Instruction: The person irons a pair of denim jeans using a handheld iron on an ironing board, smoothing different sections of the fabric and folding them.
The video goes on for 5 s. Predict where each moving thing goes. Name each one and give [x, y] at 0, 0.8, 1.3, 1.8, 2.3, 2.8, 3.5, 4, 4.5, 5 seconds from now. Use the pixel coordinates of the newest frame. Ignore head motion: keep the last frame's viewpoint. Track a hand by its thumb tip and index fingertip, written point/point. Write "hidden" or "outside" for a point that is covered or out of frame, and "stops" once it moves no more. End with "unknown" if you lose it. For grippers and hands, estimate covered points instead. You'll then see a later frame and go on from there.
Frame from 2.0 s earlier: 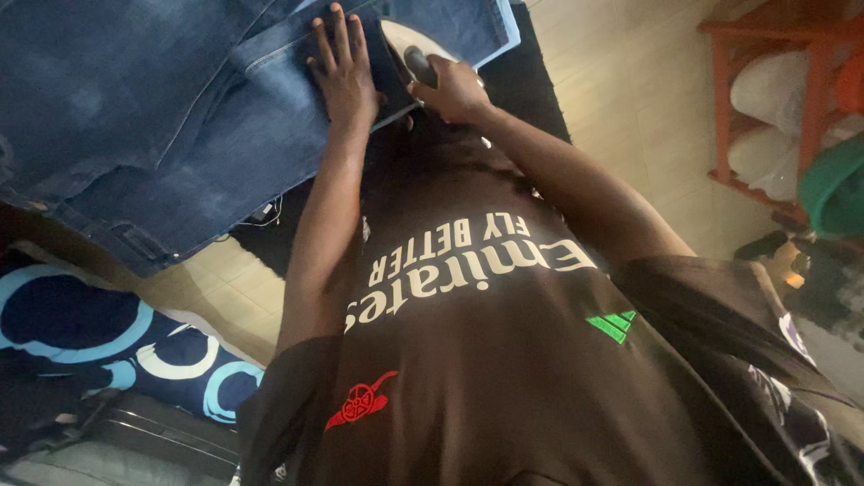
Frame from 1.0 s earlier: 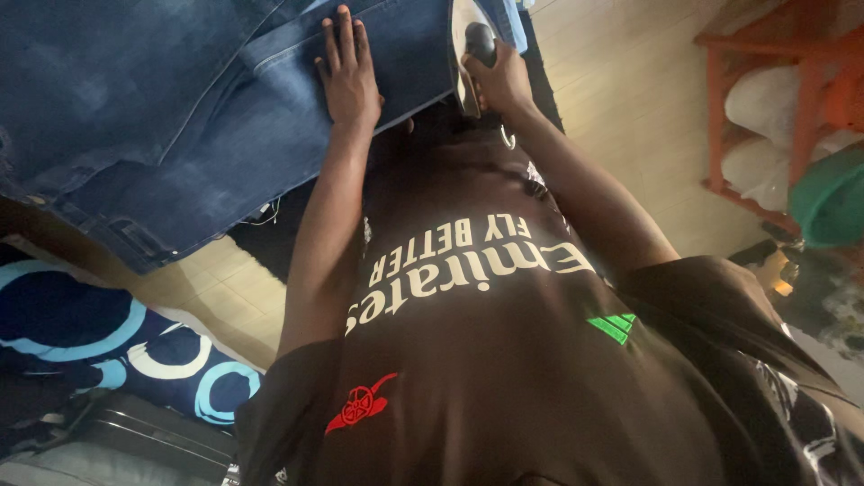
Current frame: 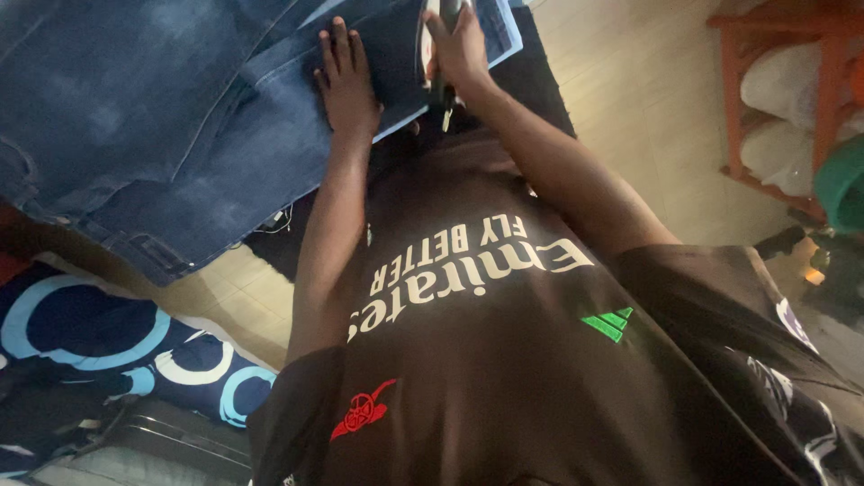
white and black clothes iron: [437, 43] [400, 48] outside outside [428, 6] [446, 25] [465, 34] [467, 33] [482, 48] [500, 38]
blue denim jeans: [216, 115] [216, 115] [216, 115] [216, 115] [216, 115] [216, 115] [297, 145] [321, 140] [323, 133] [319, 124]
left hand: [377, 98]/[353, 29] [377, 92]/[368, 61] [397, 107]/[382, 83] [392, 88]/[381, 78] [394, 94]/[381, 81] [397, 95]/[387, 83] [426, 122]/[420, 131] [439, 101]/[418, 104] [429, 101]/[422, 95] [426, 102]/[429, 105]
right hand: [428, 15]/[445, 14] [392, 59]/[407, 36] outside [415, 1]/outside [437, 4]/[427, 3] [461, 29]/[446, 18] [476, 33]/[459, 33] [482, 31]/[460, 29] [499, 49]/[485, 45] [503, 48]/[497, 30]

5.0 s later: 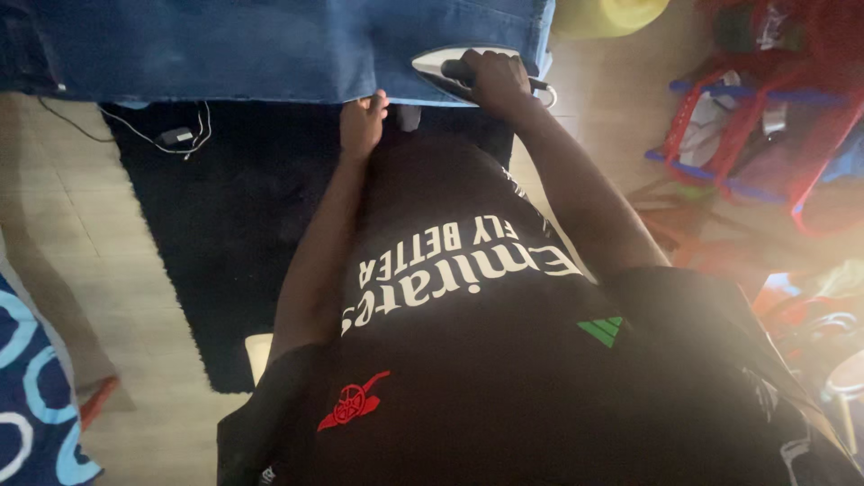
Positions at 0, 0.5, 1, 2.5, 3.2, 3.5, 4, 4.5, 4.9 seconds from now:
white and black clothes iron: [467, 73] [483, 47] [489, 12] [465, 27] [455, 3] outside [272, 73] [264, 79] [262, 68]
blue denim jeans: [263, 47] [259, 38] [256, 37] outside stops
left hand: [380, 92]/[380, 97] [356, 98]/[365, 102] [369, 97]/[368, 99] [162, 58]/[77, 12] [164, 68]/[106, 35] [144, 48]/[118, 41] [148, 51]/[137, 51] [156, 53]/[143, 48] [155, 59]/[150, 61]
right hand: [466, 82]/[468, 66] [477, 54]/[482, 37] [493, 19]/outside [455, 29]/[459, 25] outside outside [280, 87]/[277, 52] [270, 90]/[256, 54] [274, 79]/[265, 44]

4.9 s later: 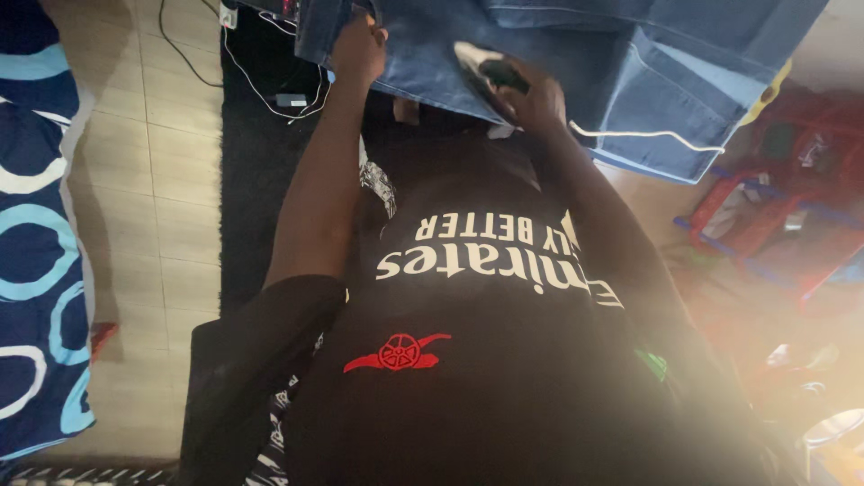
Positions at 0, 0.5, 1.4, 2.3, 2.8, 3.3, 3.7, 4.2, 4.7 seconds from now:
white and black clothes iron: [497, 80] [468, 35] [448, 70] [479, 94] [654, 97] [796, 239] [669, 136] [653, 130] [696, 95]
left hand: [382, 30]/[372, 29] [378, 31]/[373, 32] [385, 36]/[379, 39] [371, 38]/[368, 36] [395, 20]/[374, 9] [510, 91]/[508, 55] [513, 101]/[519, 61] [519, 93]/[526, 54] [514, 88]/[522, 51]
right hand: [504, 94]/[510, 61] [468, 47]/[479, 13] [445, 89]/[436, 58] [474, 112]/[464, 80] [653, 116]/[684, 75] [788, 226]/[798, 222] [653, 147]/[653, 133] [640, 140]/[634, 128] [682, 108]/[686, 89]

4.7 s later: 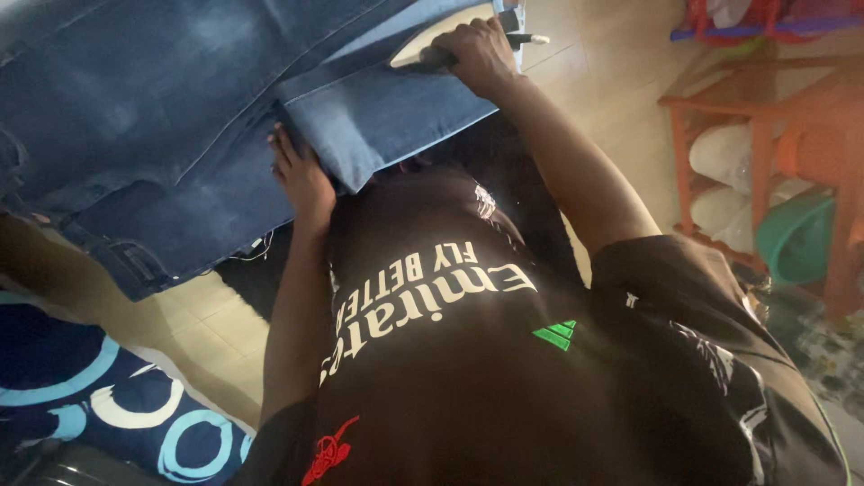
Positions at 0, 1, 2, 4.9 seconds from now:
white and black clothes iron: [448, 43] [450, 87] [453, 99] hidden
left hand: [321, 161]/[300, 133] [324, 157]/[306, 126] [319, 154]/[308, 130] [296, 120]/[287, 119]
right hand: [448, 64]/[435, 47] [440, 97]/[435, 96] [446, 118]/[442, 97] unknown

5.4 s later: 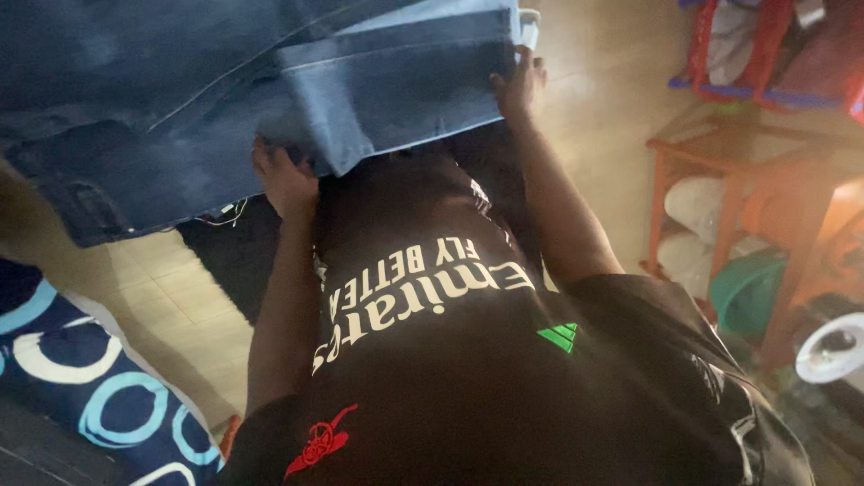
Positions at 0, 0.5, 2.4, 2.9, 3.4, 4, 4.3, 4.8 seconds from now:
blue denim jeans: [229, 94] [232, 99] [179, 14] hidden hidden [166, 37] [184, 43] [214, 45]
left hand: [306, 160]/[283, 149] [302, 163]/[280, 148] outside unknown
right hand: [493, 74]/[516, 47] [521, 76]/[529, 81] outside outside outside outside outside outside

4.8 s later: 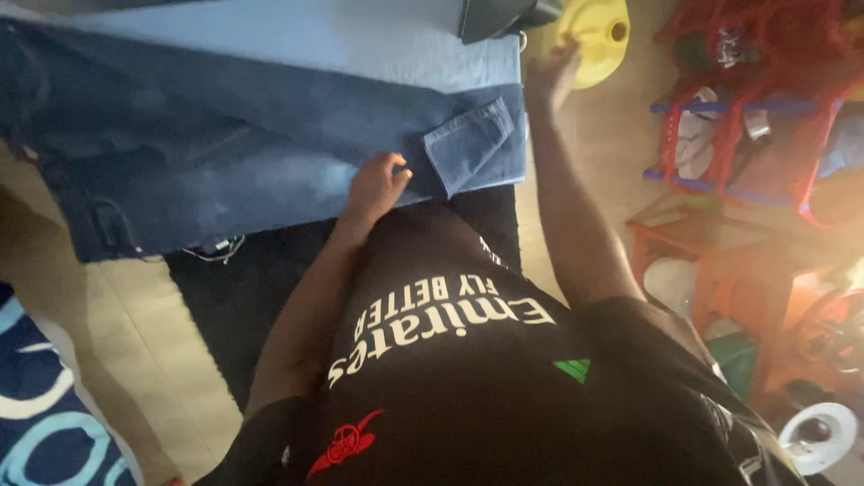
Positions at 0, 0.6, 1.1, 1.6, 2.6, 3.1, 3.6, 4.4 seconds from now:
blue denim jeans: [257, 149] [273, 154] [263, 162] [273, 128] [235, 119] [226, 118] [219, 114] [275, 119]
left hand: [408, 173]/[399, 160] [334, 181]/[323, 176] [198, 216]/[199, 215] [166, 210]/[169, 209] [176, 201]/[181, 202] [179, 199]/[181, 201] [161, 189]/[166, 191] [169, 187]/[170, 185]
right hand: [529, 59]/[555, 30] [474, 137]/[472, 113] [480, 140]/[473, 130] [237, 169]/[235, 161] unknown

